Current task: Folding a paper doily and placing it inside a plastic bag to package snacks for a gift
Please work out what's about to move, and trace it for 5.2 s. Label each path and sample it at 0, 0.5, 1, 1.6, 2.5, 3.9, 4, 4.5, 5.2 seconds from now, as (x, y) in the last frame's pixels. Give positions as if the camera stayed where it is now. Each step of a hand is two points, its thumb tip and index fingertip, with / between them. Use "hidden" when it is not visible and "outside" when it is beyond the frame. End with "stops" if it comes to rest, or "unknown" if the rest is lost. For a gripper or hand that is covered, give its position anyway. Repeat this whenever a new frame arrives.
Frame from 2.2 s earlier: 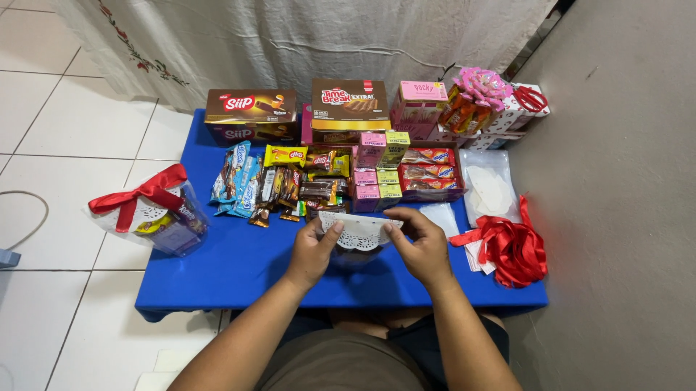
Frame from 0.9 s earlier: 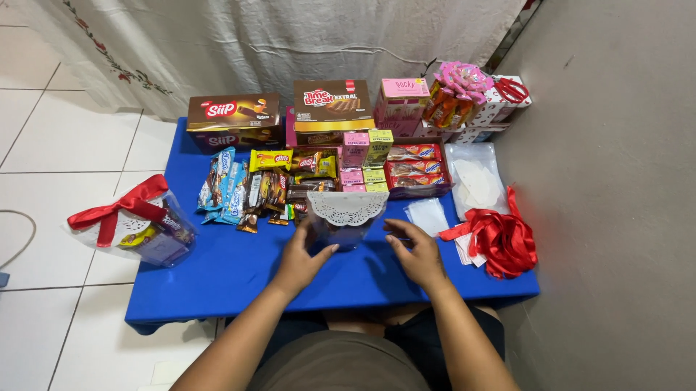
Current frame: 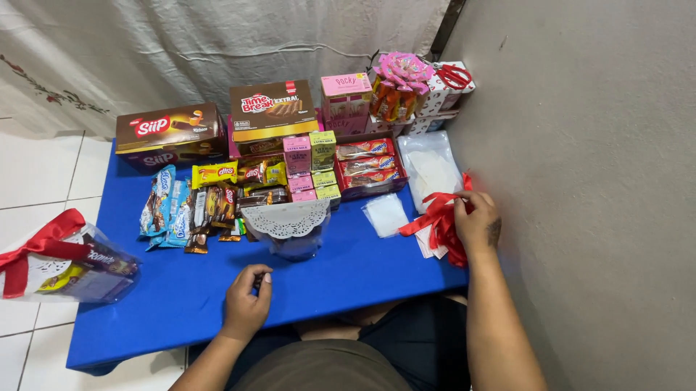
red satin ribbon strip: hidden (458, 201) (480, 191) (344, 261) (343, 260) (314, 278) (313, 285) (313, 281) (311, 273)
left hand: (266, 277)/(270, 272) (266, 280)/(271, 273) (274, 288)/(279, 286) (342, 265)/(342, 270) (280, 278)/(286, 278) (310, 272)/(309, 267) (312, 272)/(308, 270) (310, 269)/(307, 271) (309, 269)/(308, 265)
right hand: (460, 201)/(456, 196) (473, 196)/(469, 191) (506, 189)/(501, 182) (351, 257)/(350, 253) (433, 215)/(430, 196) (314, 286)/(318, 262) (320, 278)/(320, 271) (324, 272)/(318, 266) (319, 279)/(313, 269)

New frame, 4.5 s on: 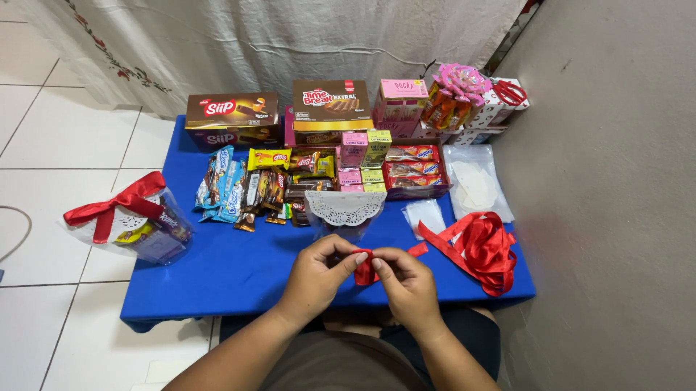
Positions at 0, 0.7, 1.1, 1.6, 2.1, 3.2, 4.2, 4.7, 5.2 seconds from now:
red satin ribbon strip: (364, 268) (364, 261) (366, 261) (367, 265) (368, 269) (375, 268) (379, 267) (391, 269) (369, 261)

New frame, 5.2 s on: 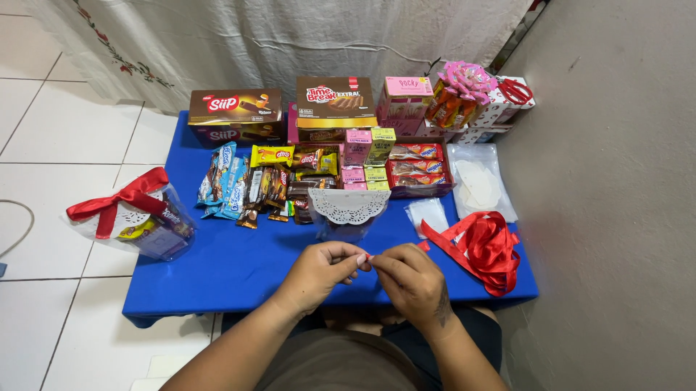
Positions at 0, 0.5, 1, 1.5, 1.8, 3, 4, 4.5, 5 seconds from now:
red satin ribbon strip: (372, 260) (384, 270) (375, 272) (371, 263) (380, 265) (385, 267) (374, 275) stops
left hand: (364, 257)/(370, 261) (364, 261)/(372, 259) (366, 260)/(369, 261) (365, 259)/(368, 262) (365, 259)/(369, 261) (364, 264)/(367, 254) (340, 240)/(333, 248) (344, 213)/(330, 178) (359, 236)/(336, 210)
right hand: (377, 262)/(372, 258) (374, 265)/(374, 251) (378, 262)/(374, 260) (375, 264)/(369, 260) (372, 267)/(374, 253) (372, 259)/(372, 257) (374, 257)/(374, 255) (380, 224)/(377, 223) (380, 220)/(378, 219)

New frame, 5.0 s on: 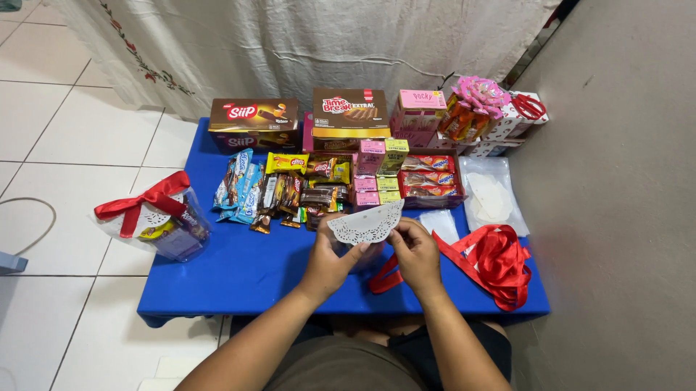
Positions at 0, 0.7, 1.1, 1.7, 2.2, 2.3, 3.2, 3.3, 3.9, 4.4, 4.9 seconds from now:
red satin ribbon strip: (384, 279) (386, 280) (386, 281) (386, 278) (385, 253) (384, 251) (381, 247) (382, 247) (380, 243) (376, 259) (374, 252)
left hand: (369, 244)/(348, 218) (357, 229)/(358, 222) (362, 230)/(360, 225) (363, 231)/(360, 229) (363, 232)/(364, 228) (364, 233)/(364, 228) (350, 222)/(364, 223) (354, 221)/(364, 222) (366, 226)/(369, 221) (367, 224)/(371, 223) (352, 213)/(357, 211)
right hand: (390, 229)/(389, 228) (397, 238)/(394, 236) (401, 240)/(399, 238) (379, 231)/(379, 230) (374, 230)/(375, 230) (375, 231)/(376, 232) (377, 229)/(377, 233) (378, 229)/(377, 233) (376, 228)/(375, 232) (379, 224)/(373, 210) (380, 228)/(374, 223)

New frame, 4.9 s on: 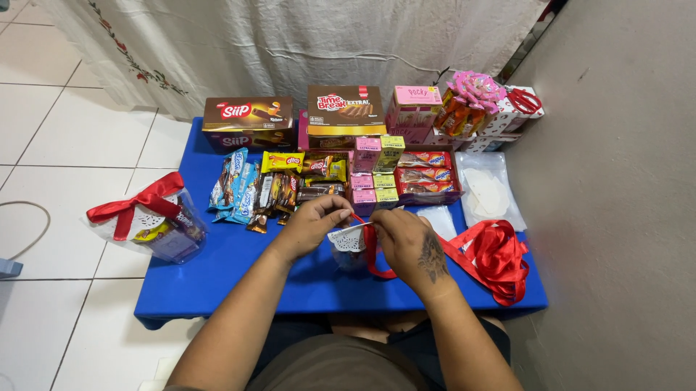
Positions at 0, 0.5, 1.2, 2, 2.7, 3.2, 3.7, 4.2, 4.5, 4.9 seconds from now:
clear snack bag with white doily top: (357, 241) (358, 242) (363, 240) (364, 235) (363, 244) (360, 236) (368, 236) (373, 238) (372, 238) (375, 244)
red satin ribbon strip: (371, 250) (356, 214) (373, 245) (353, 233) (355, 238) (347, 236) (377, 243) (379, 244) (377, 244) (378, 254)
left hand: (349, 211)/(354, 209) (326, 192)/(331, 187) (310, 267)/(317, 237) (340, 241)/(343, 200) (374, 288)/(350, 275) (359, 274)/(352, 276) (326, 235)/(330, 235) (337, 219)/(339, 235) (336, 221)/(336, 234) (338, 236)/(341, 236)
right hand: (376, 226)/(371, 221) (379, 228)/(374, 223) (402, 236)/(403, 213) (371, 266)/(372, 260) (387, 213)/(383, 194) (362, 209)/(352, 200) (409, 218)/(402, 214) (412, 224)/(414, 215) (411, 228)/(419, 218) (394, 282)/(399, 269)

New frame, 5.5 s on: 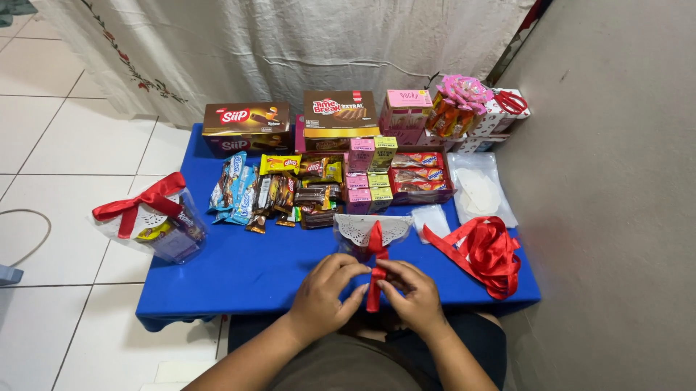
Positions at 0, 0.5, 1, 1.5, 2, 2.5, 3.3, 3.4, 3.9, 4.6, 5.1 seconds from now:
red satin ribbon strip: (376, 269) (379, 266) (376, 252) (379, 248) (378, 246) (384, 239) stops
left hand: (366, 285)/(367, 271) (379, 277)/(380, 271) (367, 258)/(368, 259) (366, 258)/(369, 251) (367, 258)/(369, 253) stops
right hand: (379, 283)/(378, 262) (386, 285)/(389, 251) (377, 265)/(380, 248) (376, 259)/(376, 255) (375, 259)/(377, 254) (381, 256)/(376, 254) (376, 258)/(377, 250) (377, 256)/(377, 252) (380, 256)/(375, 255) stops

